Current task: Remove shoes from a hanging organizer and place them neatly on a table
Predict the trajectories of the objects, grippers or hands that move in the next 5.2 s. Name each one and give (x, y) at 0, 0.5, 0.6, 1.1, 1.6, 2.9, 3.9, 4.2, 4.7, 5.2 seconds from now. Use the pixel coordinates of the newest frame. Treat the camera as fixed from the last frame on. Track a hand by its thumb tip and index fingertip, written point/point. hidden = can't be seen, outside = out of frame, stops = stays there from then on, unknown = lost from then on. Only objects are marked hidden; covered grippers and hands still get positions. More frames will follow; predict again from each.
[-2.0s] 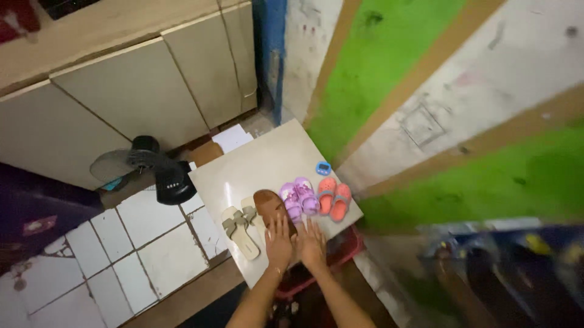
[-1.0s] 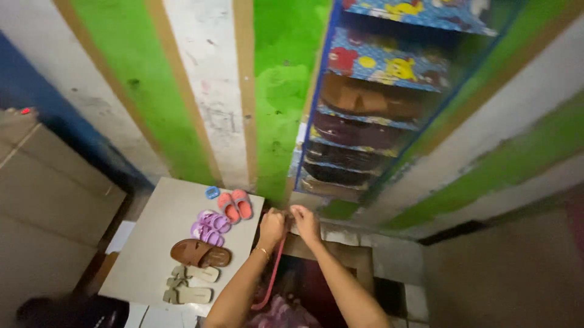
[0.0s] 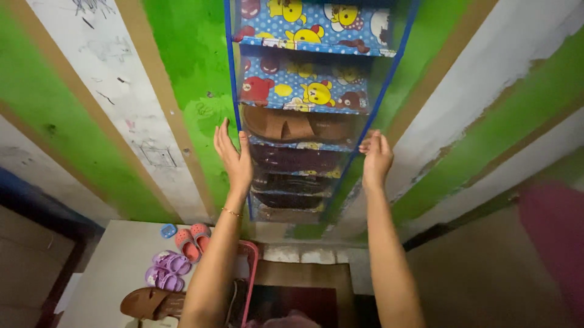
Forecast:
brown slide sandal: (297, 126) (307, 127) (308, 129) (360, 133) (382, 152) (269, 250) (213, 279) (188, 286) (161, 313) outside
left hand: (243, 134)/(226, 121) (252, 128)/(243, 124) (259, 128)/(242, 120) (260, 131)/(249, 138) (261, 133)/(229, 123) (254, 263)/(247, 261) (194, 275)/(200, 282) (165, 289)/(180, 298) outside outside
right hand: (378, 134)/(369, 133) (347, 121)/(348, 122) (352, 123)/(354, 123) (405, 128)/(408, 129) (414, 174)/(416, 179) (297, 222)/(297, 226) (221, 227)/(224, 227) (176, 275)/(201, 274) (155, 313)/(166, 311) outside

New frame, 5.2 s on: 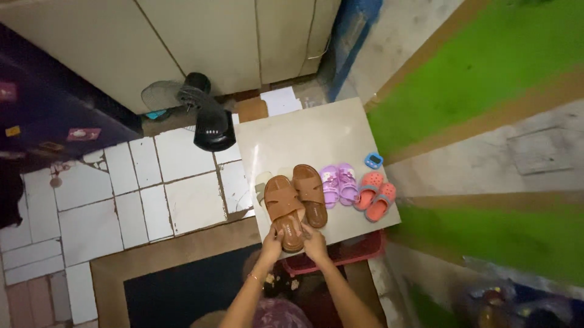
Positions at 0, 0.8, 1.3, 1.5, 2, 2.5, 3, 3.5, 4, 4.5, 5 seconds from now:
left hand: (283, 226)/(276, 222) (279, 222)/(274, 214) (293, 213)/(275, 197) (309, 223)/(297, 200) (385, 282)/(387, 251) outside outside outside outside outside outside
right hand: (295, 229)/(299, 222) (292, 222)/(294, 210) (297, 219)/(304, 203) (309, 224)/(318, 208) (392, 279)/(410, 266) outside outside outside outside outside outside

